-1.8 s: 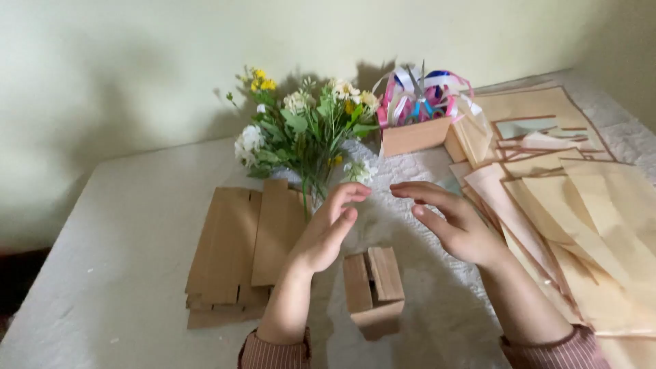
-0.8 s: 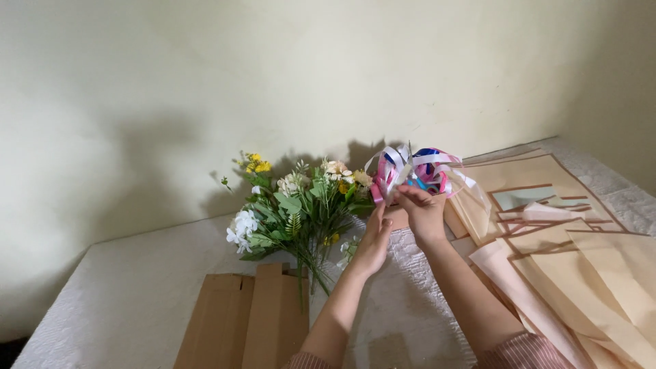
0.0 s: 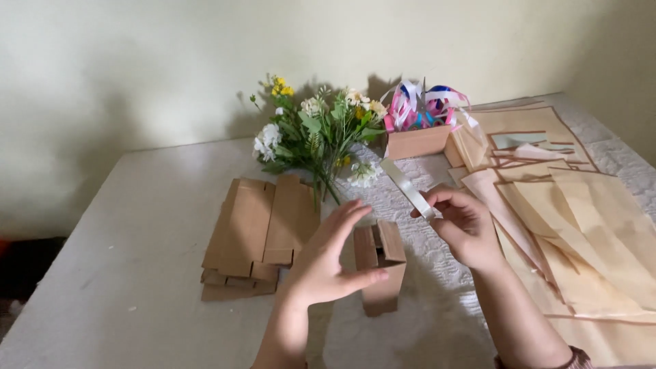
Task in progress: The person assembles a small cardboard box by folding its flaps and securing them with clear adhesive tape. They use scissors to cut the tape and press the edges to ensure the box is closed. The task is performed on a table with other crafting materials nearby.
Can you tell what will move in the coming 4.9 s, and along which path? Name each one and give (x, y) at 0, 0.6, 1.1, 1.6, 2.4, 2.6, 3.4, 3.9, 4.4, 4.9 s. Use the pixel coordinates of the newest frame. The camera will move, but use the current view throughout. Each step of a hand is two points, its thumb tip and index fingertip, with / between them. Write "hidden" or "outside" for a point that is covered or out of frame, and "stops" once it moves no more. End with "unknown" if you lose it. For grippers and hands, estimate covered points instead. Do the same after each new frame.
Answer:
roll of clear adhesive tape: (408, 190) (400, 242) (397, 251) (397, 255) (397, 258) (397, 258) (395, 255) (391, 264) stops
left hand: (384, 273)/(372, 208) (393, 309)/(387, 251) (417, 301)/(382, 241) (394, 281)/(395, 269) (388, 280)/(388, 270) (389, 278)/(389, 269) (390, 277)/(386, 267) (390, 271)/(384, 258) (390, 269)/(382, 258) (395, 273)/(387, 252)
right hand: (431, 218)/(423, 209) (438, 270)/(419, 261) (425, 277)/(418, 272) (409, 280)/(409, 274) (424, 282)/(410, 273) (419, 278)/(406, 271) (420, 279)/(417, 278) (415, 266)/(408, 262) (416, 273)/(412, 271) (410, 264)/(407, 260)

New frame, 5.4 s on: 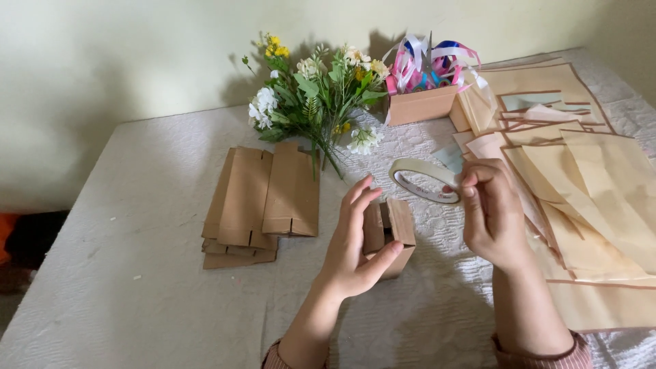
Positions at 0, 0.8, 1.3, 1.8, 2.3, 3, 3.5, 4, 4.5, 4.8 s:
roll of clear adhesive tape: (426, 181) (439, 201) (457, 260) (446, 285) (434, 312) (435, 322) (435, 322) (407, 307) (349, 130) (403, 144)
left hand: (401, 243)/(380, 188) (427, 261)/(409, 223) (467, 313)/(427, 220) (471, 329)/(430, 234) outside/(437, 251) outside/(452, 261) outside/(453, 258) outside/(421, 247) (368, 155)/(340, 97) (415, 161)/(396, 110)
right hand: (471, 183)/(465, 184) (485, 187)/(480, 189) (489, 237)/(483, 240) (466, 256)/(460, 265) (458, 240)/(452, 245) (453, 246)/(445, 248) (452, 249)/(447, 248) (454, 235)/(449, 237) (424, 144)/(424, 145) (433, 109)/(430, 96)

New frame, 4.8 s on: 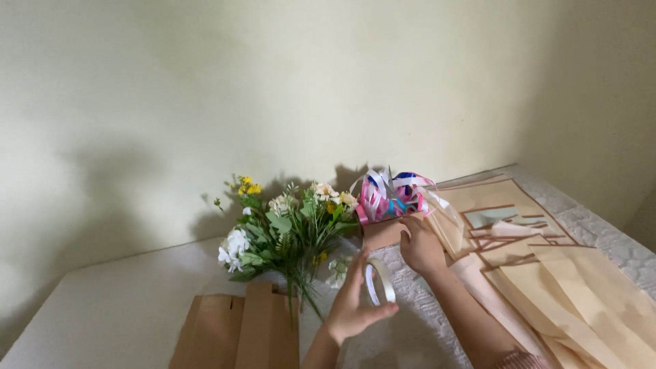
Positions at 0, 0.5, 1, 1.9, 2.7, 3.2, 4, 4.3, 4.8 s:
roll of clear adhesive tape: (380, 285) (386, 279) (375, 284) (323, 296) outside outside outside outside outside
blue-handled scissors: (394, 199) (394, 199) (392, 204) (414, 252) (411, 356) outside outside outside outside
left hand: (396, 307)/(368, 246) (401, 299)/(380, 244) (390, 308)/(368, 248) (346, 338)/(314, 251) outside/(315, 357) outside outside outside outside
right hand: (404, 231)/(400, 218) (396, 205)/(396, 201) (403, 211)/(407, 203) (421, 271)/(416, 260) (434, 366)/(414, 338) outside/(420, 367) outside outside outside/(434, 361)

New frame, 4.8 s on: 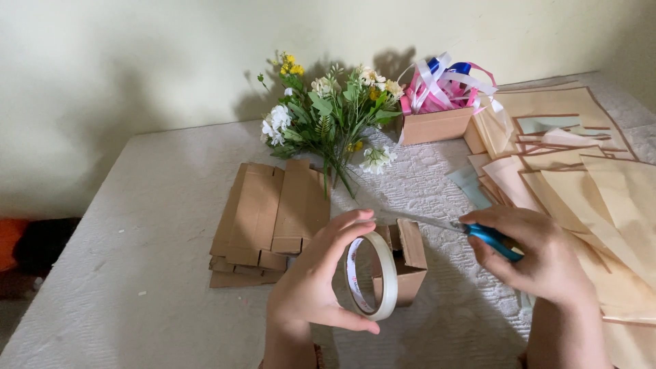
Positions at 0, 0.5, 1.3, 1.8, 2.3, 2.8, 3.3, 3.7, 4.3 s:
roll of clear adhesive tape: (371, 275) (414, 325) (470, 366) (457, 343) (453, 328) (447, 332) (442, 336) stops
blue-handled scissors: (460, 228) (441, 231) (435, 242) stops
left hand: (379, 333)/(371, 227) outside/(424, 272) outside/(501, 311) outside/(471, 254) (436, 368)/(462, 247) outside/(461, 261) outside/(466, 275) outside/(464, 277) outside/(463, 278)
right hand: (475, 241)/(466, 223) (438, 245)/(445, 230) (473, 238)/(446, 232) (470, 263)/(459, 252) (463, 253)/(447, 240) (447, 230)/(442, 226) (445, 232)/(449, 232) (450, 228)/(452, 232) (461, 222)/(451, 208)

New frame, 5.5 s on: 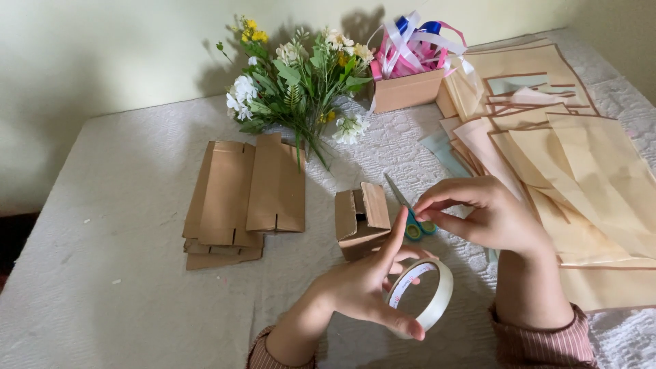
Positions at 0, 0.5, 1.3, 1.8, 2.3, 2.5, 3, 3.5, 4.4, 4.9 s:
roll of clear adhesive tape: (419, 295) (424, 306) (410, 297) (402, 297) (398, 305) (377, 269) (379, 251) (374, 249) (388, 257) (365, 270)
left hand: (412, 329)/(404, 206) (411, 342)/(419, 211) (415, 353)/(420, 240) (408, 355)/(410, 254) (399, 352)/(390, 259) (408, 306)/(358, 252) (391, 274)/(395, 252) (391, 278)/(363, 215) (397, 271)/(404, 241) (385, 313)/(383, 221)
right hand: (426, 219)/(413, 211) (423, 223)/(412, 218) (442, 264)/(424, 242) (447, 249)/(431, 243) (436, 291)/(407, 236) (434, 309)/(397, 267) (412, 283)/(385, 280) (400, 277)/(391, 295) (413, 274)/(394, 279) (400, 261)/(394, 247)

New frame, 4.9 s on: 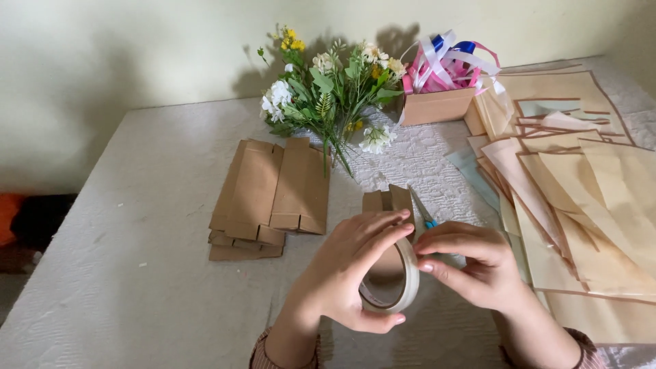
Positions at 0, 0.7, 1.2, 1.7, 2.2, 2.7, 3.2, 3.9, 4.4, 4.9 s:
roll of clear adhesive tape: (387, 273) (390, 282) (395, 285) (396, 296) (391, 295) (391, 294) (389, 292) (390, 297) (384, 274) (385, 279)
small cardboard box: (388, 230) (388, 230) (388, 230) (388, 230) (388, 230) (388, 230) (388, 230) (410, 237) (405, 243) (409, 245)
left hand: (405, 316)/(410, 226) (405, 327)/(417, 236) (408, 327)/(419, 246) (406, 338)/(433, 272) (397, 340)/(423, 258) (399, 339)/(427, 278) (394, 343)/(421, 291) (394, 365)/(423, 299) (394, 319)/(400, 235) (386, 325)/(400, 240)
right hand: (422, 267)/(417, 253) (431, 278)/(424, 268) (429, 269)/(431, 264) (444, 243)/(438, 252) (449, 252)/(428, 238) (438, 254)/(432, 249) (435, 249)/(428, 246) (440, 224)/(436, 221) (440, 220)/(437, 220) (438, 215)/(435, 215)

